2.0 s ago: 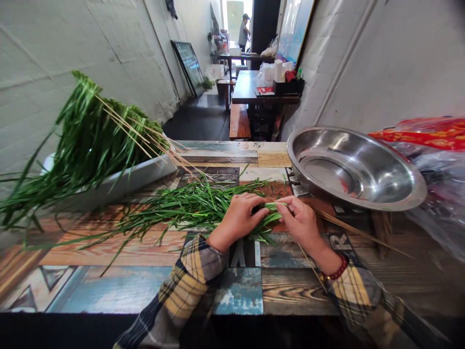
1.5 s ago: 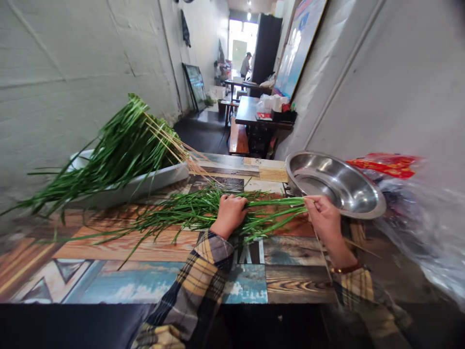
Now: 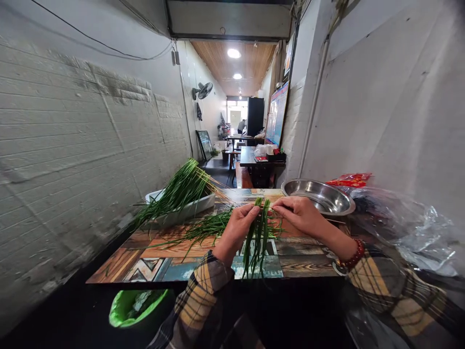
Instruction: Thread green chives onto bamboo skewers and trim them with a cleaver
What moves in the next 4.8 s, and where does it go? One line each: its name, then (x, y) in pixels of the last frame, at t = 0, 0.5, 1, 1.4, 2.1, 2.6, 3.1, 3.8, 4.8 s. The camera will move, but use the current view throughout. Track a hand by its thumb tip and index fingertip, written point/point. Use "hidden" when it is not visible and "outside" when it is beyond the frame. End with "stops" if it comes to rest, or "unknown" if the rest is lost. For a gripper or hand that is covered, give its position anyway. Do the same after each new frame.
bamboo skewer threaded with green chives: (259, 225) (270, 227) (271, 216) (272, 242) (274, 250) (270, 233) (268, 228) stops
left hand: (262, 207)/(270, 212) (278, 215)/(282, 217) (274, 220)/(270, 229) (263, 234)/(263, 230) (267, 234)/(266, 238) (263, 220)/(266, 220) stops
right hand: (274, 208)/(273, 214) (278, 209)/(280, 217) (279, 210)/(275, 204) (282, 232)/(279, 238) (283, 240)/(282, 246) (274, 223)/(274, 228) (271, 222)/(267, 223) stops

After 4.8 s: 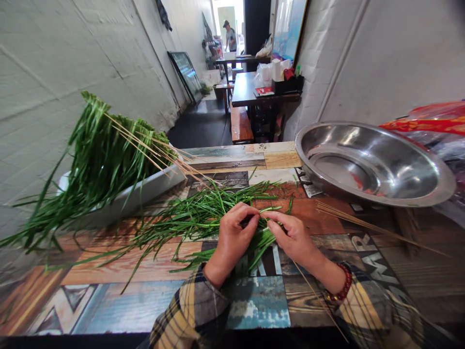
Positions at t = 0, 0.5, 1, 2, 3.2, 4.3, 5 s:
bamboo skewer threaded with green chives: (263, 238) (263, 238) (265, 243) (316, 185) (323, 182) stops
left hand: (258, 215)/(262, 219) (257, 216)/(260, 221) (263, 224)/(267, 230) (191, 230)/(192, 208) unknown
right hand: (270, 222)/(259, 218) (268, 223)/(262, 220) (269, 225)/(268, 216) (350, 180)/(344, 178) (367, 176)/(357, 176) stops

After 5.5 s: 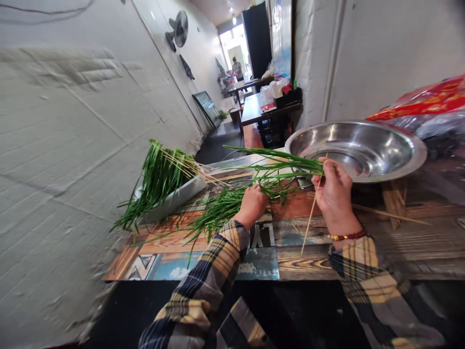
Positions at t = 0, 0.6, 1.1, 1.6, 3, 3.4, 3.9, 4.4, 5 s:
bamboo skewer threaded with green chives: (299, 165) (300, 165) (309, 160) (300, 176) (286, 226) (260, 242) (257, 244) (265, 230) (265, 230)
small bunch of loose green chives: hidden hidden hidden hidden hidden (239, 226) (234, 241) (201, 204) (201, 206)
left hand: (268, 198)/(268, 199) (221, 178)/(221, 179) (179, 185)/(181, 187) unknown
right hand: (327, 160)/(325, 163) (326, 161)/(324, 163) (334, 159)/(332, 161) (313, 169)/(314, 167) (294, 214)/(296, 213) (249, 238)/(245, 229) (244, 238)/(245, 241) (254, 194)/(250, 192) (249, 193)/(247, 192)

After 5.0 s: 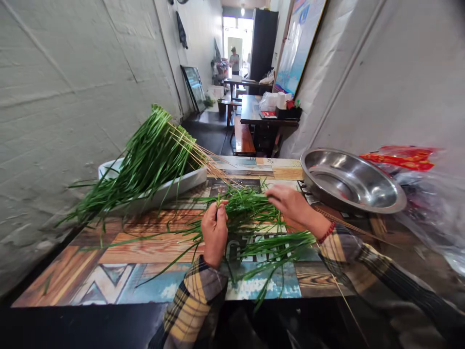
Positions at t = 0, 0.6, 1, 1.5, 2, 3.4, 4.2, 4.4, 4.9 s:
small bunch of loose green chives: (217, 207) (231, 205) (226, 205) (223, 205) (220, 201) (213, 203) (204, 198) (208, 198) (209, 198)
left hand: (222, 207)/(228, 204) (244, 208)/(246, 210) (231, 204)/(233, 208) (229, 203)/(232, 210) (224, 202)/(229, 194) (217, 200)/(222, 198) (210, 196)/(212, 203) (213, 196)/(215, 204) (216, 197)/(219, 203)
right hand: (271, 200)/(266, 198) (272, 196)/(265, 197) (278, 204)/(273, 204) (271, 192)/(270, 194) (261, 188)/(260, 190) (271, 191)/(269, 193) (251, 195)/(249, 196) (253, 191)/(253, 193) (232, 187)/(229, 189)

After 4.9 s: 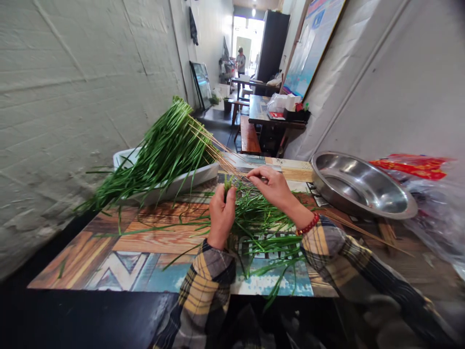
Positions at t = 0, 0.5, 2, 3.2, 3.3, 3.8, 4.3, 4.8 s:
small bunch of loose green chives: (227, 191) (225, 192) (247, 194) (227, 190) (232, 191) (241, 193) (218, 189) (238, 192)
left hand: (234, 190)/(236, 197) (232, 189)/(232, 197) (252, 197)/(255, 200) (235, 189)/(238, 195) (240, 191)/(243, 196) (247, 194)/(247, 199) (227, 187)/(227, 190) (245, 192)/(249, 198)
right hand: (249, 182)/(246, 183) (248, 198)/(246, 200) (259, 190)/(256, 191) (259, 196)/(258, 198) (259, 194)/(257, 197) (261, 193)/(255, 191) (264, 202)/(263, 202) (265, 195)/(264, 197)

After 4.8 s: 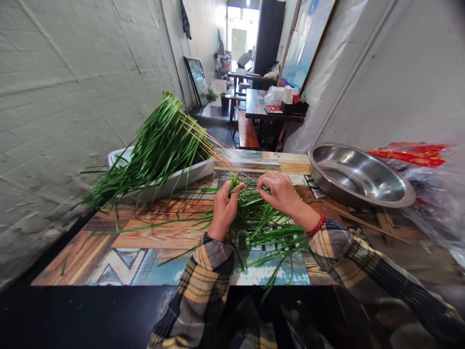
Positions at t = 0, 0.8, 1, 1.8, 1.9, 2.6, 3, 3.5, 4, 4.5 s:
small bunch of loose green chives: (232, 186) (200, 185) (201, 185) (235, 187) (236, 186) (250, 196) (253, 195) (258, 197) (255, 197) (248, 192)
left hand: (240, 186)/(243, 192) (208, 180)/(213, 180) (206, 181)/(211, 180) (242, 188)/(243, 191) (243, 188)/(245, 192) (259, 198)/(258, 204) (260, 196)/(261, 200) (263, 201)/(263, 210) (262, 199)/(264, 207) (258, 194)/(262, 195)
right hand: (260, 189)/(259, 191) (271, 209)/(269, 211) (281, 197)/(275, 198) (297, 196)/(296, 198) (296, 194)/(295, 196) (291, 190)/(288, 192) (292, 191)/(291, 193) (280, 190)/(277, 191) (292, 195)/(291, 196) (274, 189)/(272, 191)

